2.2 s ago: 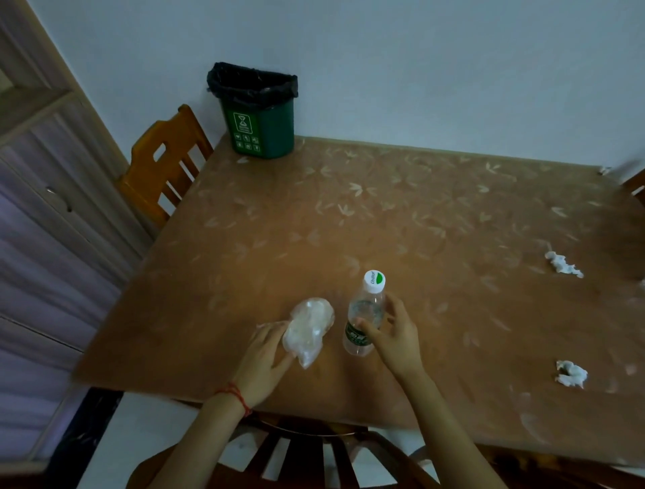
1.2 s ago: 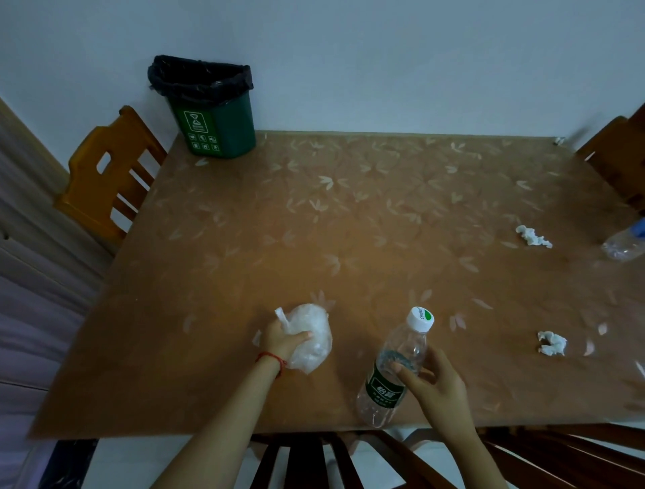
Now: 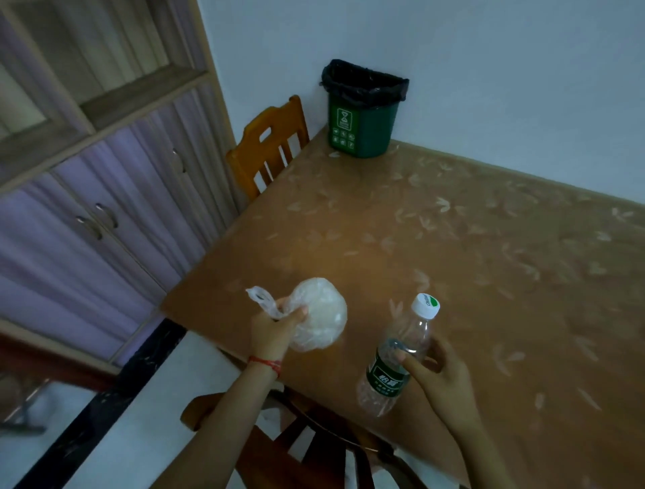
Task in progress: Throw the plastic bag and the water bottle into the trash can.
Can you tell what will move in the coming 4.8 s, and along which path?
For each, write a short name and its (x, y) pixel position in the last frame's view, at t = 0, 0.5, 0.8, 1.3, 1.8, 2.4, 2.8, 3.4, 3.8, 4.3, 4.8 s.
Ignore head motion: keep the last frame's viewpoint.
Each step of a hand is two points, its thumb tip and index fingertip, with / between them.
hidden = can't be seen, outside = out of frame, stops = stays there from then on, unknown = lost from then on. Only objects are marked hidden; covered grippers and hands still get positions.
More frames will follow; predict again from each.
knotted white plastic bag: (296, 323) (207, 323) (65, 359) outside outside outside outside (41, 230) (114, 175) (171, 128) (205, 100)
clear water bottle with green label: (377, 362) (305, 336) (179, 327) outside outside outside outside (33, 241) (118, 172) (171, 120) (200, 83)

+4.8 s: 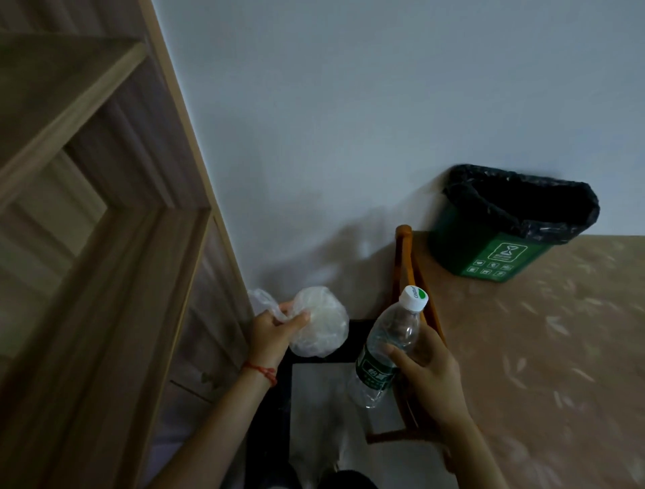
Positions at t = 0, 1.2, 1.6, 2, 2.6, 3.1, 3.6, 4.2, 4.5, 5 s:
knotted white plastic bag: (316, 321) (397, 209) (442, 213) (451, 212) (450, 222) (451, 221) (488, 192) (510, 193) (501, 192) (494, 194)
clear water bottle with green label: (387, 347) (452, 235) (501, 253) (545, 222) (580, 176) (536, 210) (537, 219) stops
left hand: (306, 312)/(300, 305) (393, 194)/(393, 187) (443, 196)/(444, 189) (456, 195)/(453, 191) (451, 207)/(456, 196) (454, 205)/(456, 194) (488, 173)/(492, 164) (518, 171)/(510, 169) (496, 181)/(496, 167) (444, 243)/(446, 231)
right hand: (384, 349)/(398, 320) (463, 217)/(473, 208) (514, 233)/(531, 225) (557, 203)/(571, 196) (604, 145)/(618, 164) (545, 190)/(577, 199) (485, 263)/(509, 256) (485, 268)/(506, 262) (484, 269)/(505, 263) (476, 299)/(499, 293)

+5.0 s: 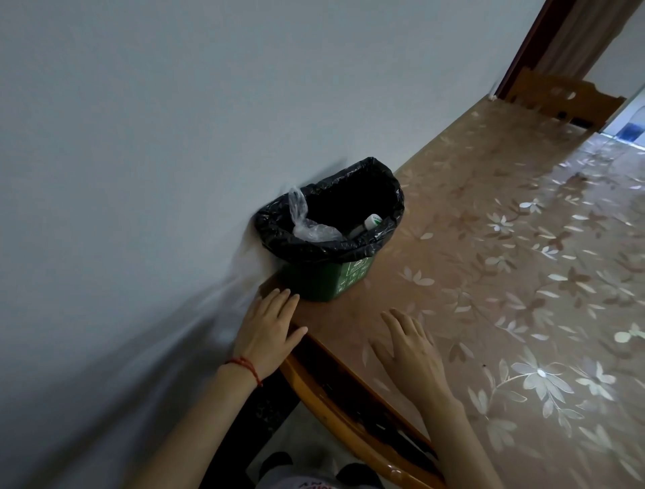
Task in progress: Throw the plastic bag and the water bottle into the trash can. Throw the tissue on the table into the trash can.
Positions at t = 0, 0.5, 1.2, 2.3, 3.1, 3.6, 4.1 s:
left hand: (306, 323)/(296, 289) (354, 323)/(349, 291) (464, 432)/(466, 404) outside unknown
right hand: (371, 345)/(383, 319) (421, 349)/(440, 327) outside unknown

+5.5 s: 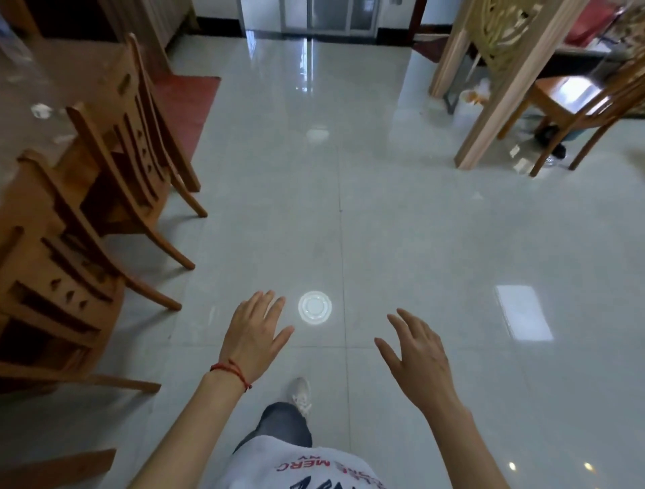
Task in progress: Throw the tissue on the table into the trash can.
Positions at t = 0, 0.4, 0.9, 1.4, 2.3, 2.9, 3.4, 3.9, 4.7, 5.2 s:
left hand: (291, 313)/(275, 317) (279, 209)/(265, 222) (297, 125)/(284, 145) (288, 77)/(279, 98) (258, 48)/(247, 59) (222, 51)/(220, 79) (165, 50)/(162, 78) (95, 47)/(95, 76) (12, 52)/(24, 86) (50, 100)/(47, 120)
right hand: (379, 329)/(388, 326) (349, 226)/(359, 225) (353, 134)/(362, 137) (331, 76)/(339, 86) (291, 24)/(292, 32) (238, 20)/(236, 38) (188, 34)/(178, 33) (115, 17)/(111, 25) (59, 36)/(61, 48) (59, 42)/(61, 54)

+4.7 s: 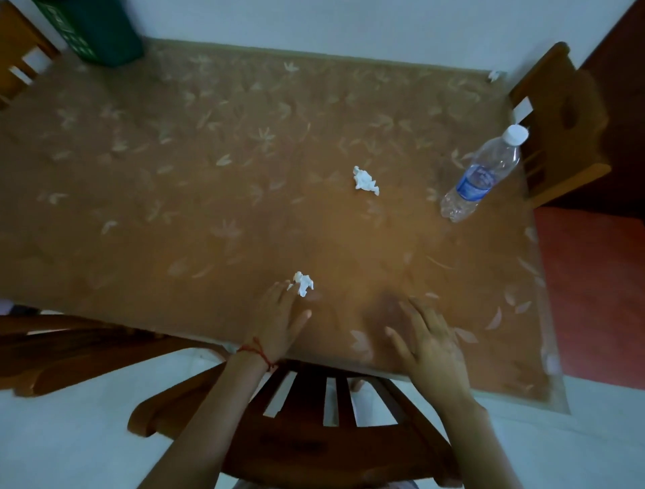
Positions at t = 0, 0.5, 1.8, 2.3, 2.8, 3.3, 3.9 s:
small crumpled white tissue: (303, 283) (305, 282) hidden hidden (284, 282) (272, 294) (180, 351)
elongated crumpled white tissue: (365, 181) (365, 181) (365, 181) (359, 193) (352, 208) (351, 247) (265, 276)
left hand: (295, 282)/(283, 284) (315, 293)/(302, 283) unknown

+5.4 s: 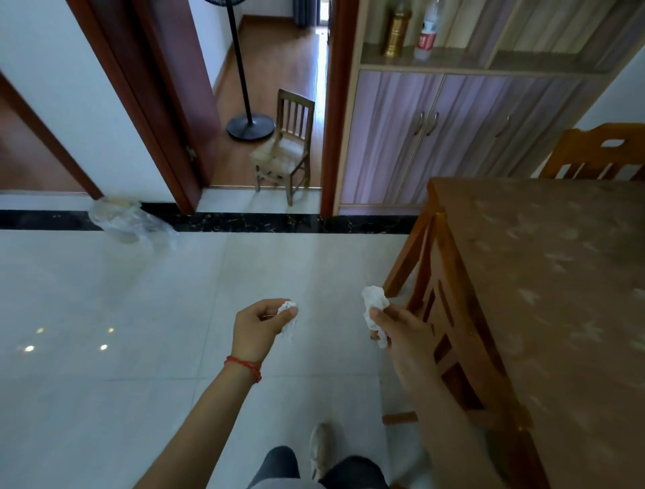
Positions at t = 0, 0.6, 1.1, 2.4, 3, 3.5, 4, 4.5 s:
small crumpled white tissue: (288, 313) (286, 189) (300, 132) (390, 91) (427, 103) (494, 101) (553, 89) (601, 90)
elongated crumpled white tissue: (376, 311) (343, 186) (348, 133) (413, 95) (444, 109) (519, 103) (574, 95) (623, 98)
left hand: (294, 306)/(292, 302) (289, 183)/(288, 183) (303, 128)/(303, 126) (395, 91)/(396, 90) (432, 104)/(435, 100) (501, 99)/(502, 100) (558, 91)/(563, 86) (607, 92)/(610, 87)
right hand: (368, 309)/(368, 311) (338, 184)/(338, 185) (343, 134)/(341, 133) (411, 95)/(409, 95) (441, 108)/(439, 110) (516, 103)/(511, 104) (574, 94)/(570, 96) (625, 94)/(619, 99)

